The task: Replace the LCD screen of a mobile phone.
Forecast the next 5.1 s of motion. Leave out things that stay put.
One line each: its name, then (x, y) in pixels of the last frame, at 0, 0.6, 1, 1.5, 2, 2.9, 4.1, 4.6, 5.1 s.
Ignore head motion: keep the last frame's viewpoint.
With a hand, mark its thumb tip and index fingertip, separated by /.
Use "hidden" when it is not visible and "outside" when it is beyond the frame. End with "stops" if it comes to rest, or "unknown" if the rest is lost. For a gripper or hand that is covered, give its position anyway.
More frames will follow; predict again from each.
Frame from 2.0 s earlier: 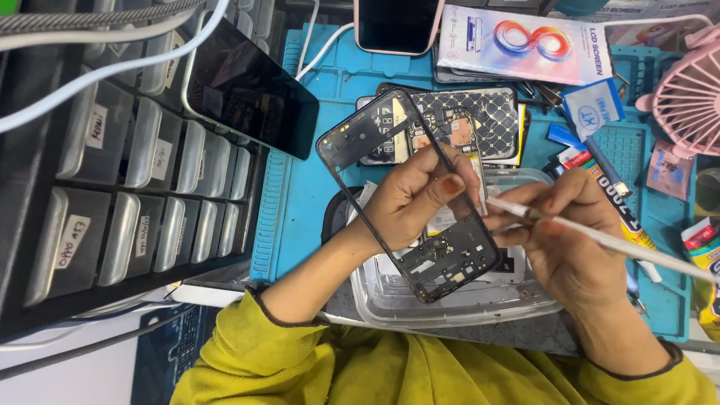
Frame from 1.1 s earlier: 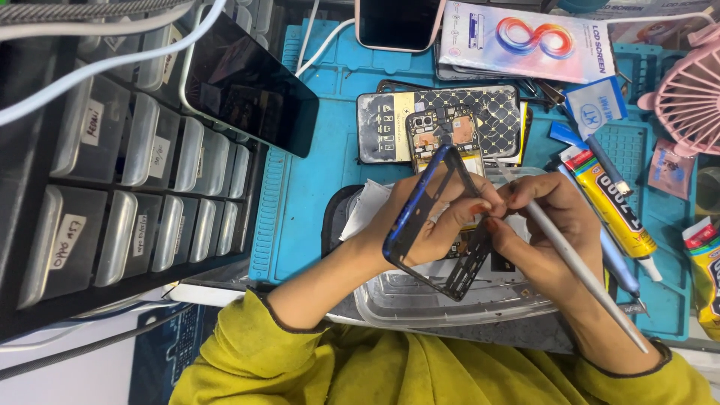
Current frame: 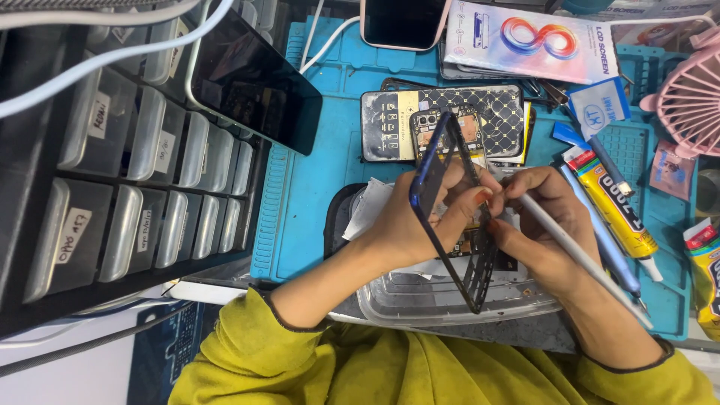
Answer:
black and blue phone mid-frame: (453, 211) (461, 209) (469, 220) (469, 224) (449, 222) (437, 218) (457, 222) (453, 220) (449, 217)
silver precision knife: (579, 254) (569, 270) (568, 265) (566, 264) (560, 264) (557, 260) (572, 262) (549, 269) (560, 261)
left hand: (486, 191)/(498, 197) (480, 185)/(488, 176) (481, 188)/(493, 180) (488, 192)/(494, 187) (485, 201)/(485, 196) (478, 194)/(466, 186) (482, 199)/(482, 193) (481, 197)/(481, 193) (480, 193)/(477, 188)
right hand: (493, 222)/(514, 198) (495, 216)/(528, 206) (502, 208)/(541, 202) (500, 205)/(541, 195) (496, 208)/(533, 201) (495, 205)/(519, 196) (499, 209)/(529, 196) (493, 211)/(513, 205) (495, 210)/(517, 200)

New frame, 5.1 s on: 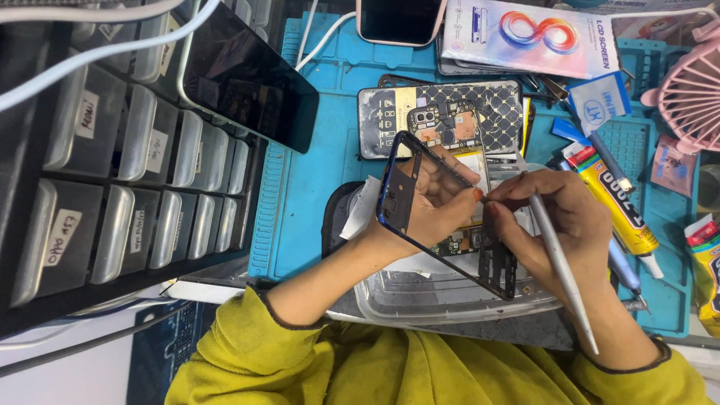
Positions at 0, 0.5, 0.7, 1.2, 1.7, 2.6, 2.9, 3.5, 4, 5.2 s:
black and blue phone mid-frame: (447, 215) (442, 210) (445, 214) (455, 229) (440, 219) (440, 211) (445, 208) (463, 207) (437, 217) (430, 203)
silver precision knife: (559, 259) (585, 259) (567, 256) (574, 247) (541, 250) (535, 249) (537, 256) (570, 254) (559, 258) (587, 267)
left hand: (478, 190)/(475, 185) (474, 177)/(464, 172) (476, 181)/(468, 175) (481, 192)/(478, 183) (480, 186)/(471, 184) (471, 185)/(472, 178) (472, 184)/(470, 178) (471, 185)/(471, 180) (477, 197)/(476, 189) (460, 173)/(470, 173)
right hand: (493, 207)/(515, 196) (544, 193)/(532, 188) (525, 188)/(516, 189) (500, 194)/(532, 183) (502, 197)/(522, 197) (497, 197)/(518, 197) (491, 200)/(509, 201) (493, 206)/(511, 193) (490, 210)/(508, 200) (515, 211)/(542, 200)

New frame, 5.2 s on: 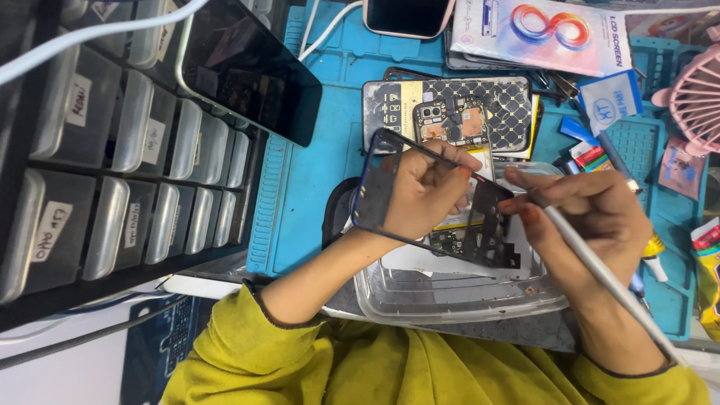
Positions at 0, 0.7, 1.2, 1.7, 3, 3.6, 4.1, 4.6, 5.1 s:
black and blue phone mid-frame: (435, 199) (449, 194) (450, 195) (452, 194) (446, 197) stops
silver precision knife: (596, 268) (580, 281) (577, 286) (579, 284) (609, 274) (571, 271) (608, 273) stops
left hand: (467, 169)/(477, 169) (465, 172)/(479, 173) (462, 175)/(479, 173) (466, 174)/(480, 173) (475, 186)/(482, 179) (478, 188)/(484, 183) (476, 187)/(483, 184) (472, 187)/(484, 184) (472, 188)/(487, 188)
right hand: (524, 209)/(552, 199) (500, 231)/(523, 228) (493, 229)/(519, 231) (496, 225)/(523, 227) (521, 221)/(547, 225) (494, 201)/(510, 200) (535, 201)/(565, 190) (508, 224)/(532, 223) (506, 223)/(529, 225)

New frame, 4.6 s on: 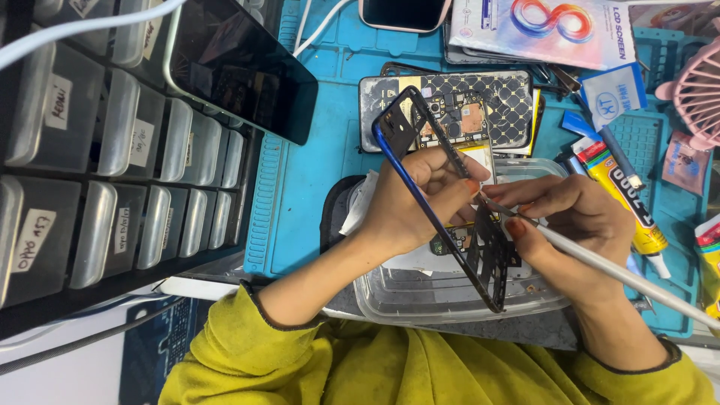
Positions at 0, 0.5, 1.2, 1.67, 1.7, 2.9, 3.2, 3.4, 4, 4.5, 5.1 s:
black and blue phone mid-frame: (442, 198) (447, 198) (451, 194) (455, 195) (455, 195) (463, 206) (464, 208) (468, 204) (454, 198) stops
silver precision knife: (608, 266) (608, 267) (612, 274) (609, 279) (609, 279) (581, 260) (578, 261) (574, 261) (590, 262) (582, 264) (582, 262)
right hand: (509, 221)/(533, 220) (507, 220)/(530, 221) (513, 225)/(536, 223) (504, 223)/(532, 225) (503, 223)/(532, 225) (491, 208)/(519, 192) (495, 205)/(522, 193) (491, 207)/(517, 195) (519, 196)/(525, 190) (496, 207)/(519, 195) (497, 205)/(518, 194)

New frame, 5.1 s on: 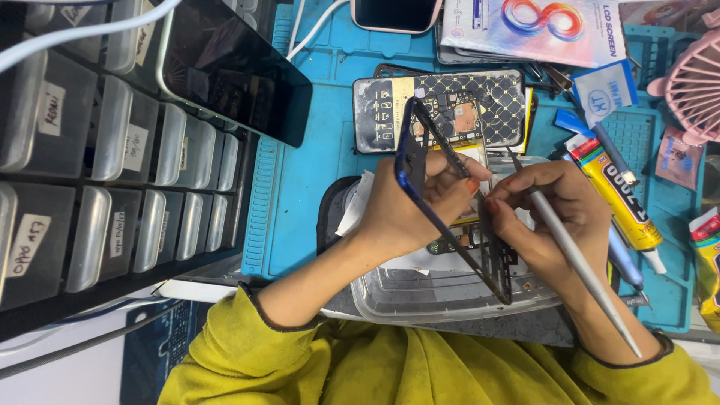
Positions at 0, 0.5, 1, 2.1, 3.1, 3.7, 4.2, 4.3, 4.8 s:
black and blue phone mid-frame: (453, 200) (446, 202) (429, 189) (473, 223) (474, 183) (507, 209) (507, 209) (506, 209) (512, 211)
silver precision knife: (577, 259) (580, 258) (596, 260) (698, 259) (612, 245) (578, 235) stops
left hand: (467, 182)/(482, 181) (471, 180)/(483, 181) (453, 160)/(467, 147) (439, 248)/(499, 211) (464, 166)/(495, 139) (500, 233)/(516, 164) (504, 232)/(512, 154) (499, 233)/(511, 155) (509, 240)/(516, 152)
right hand: (493, 203)/(512, 192) (495, 203)/(514, 190) (508, 199)/(541, 183) (677, 171)/(655, 130) (533, 207)/(571, 190) (525, 182)/(576, 180) (516, 182)/(573, 173) (518, 182)/(575, 175) (526, 180)/(584, 178)

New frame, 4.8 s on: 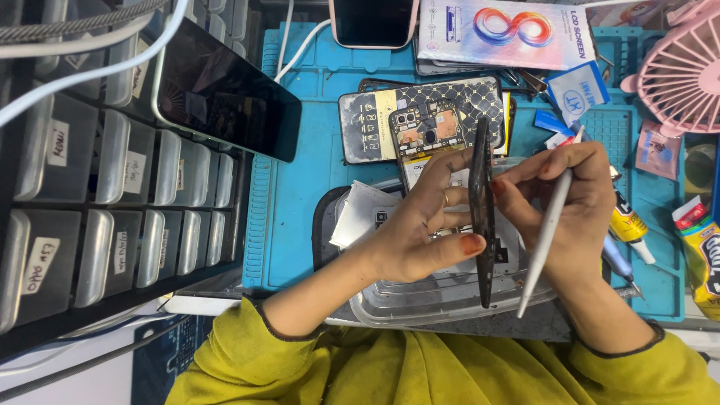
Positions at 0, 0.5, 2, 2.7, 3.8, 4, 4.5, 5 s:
black and blue phone mid-frame: (483, 210) (484, 213) (423, 186) (465, 200) (479, 217) (474, 219) (449, 210) (457, 211)
silver precision knife: (548, 228) (543, 227) (524, 223) (535, 220) (520, 225) (519, 225) (583, 251) (563, 261)
left hand: (478, 239)/(485, 155) (482, 244)/(478, 156) (407, 157)/(439, 133) (465, 207)/(466, 150) (482, 259)/(467, 157) (481, 251)/(471, 156) (439, 196)/(458, 152) (451, 213)/(458, 145)
right hand: (498, 181)/(551, 175) (493, 182)/(549, 172) (488, 186)/(526, 182) (488, 175)/(535, 170) (485, 183)/(523, 173) (482, 184)/(520, 174) (518, 192)/(538, 174) (484, 202)/(489, 200)

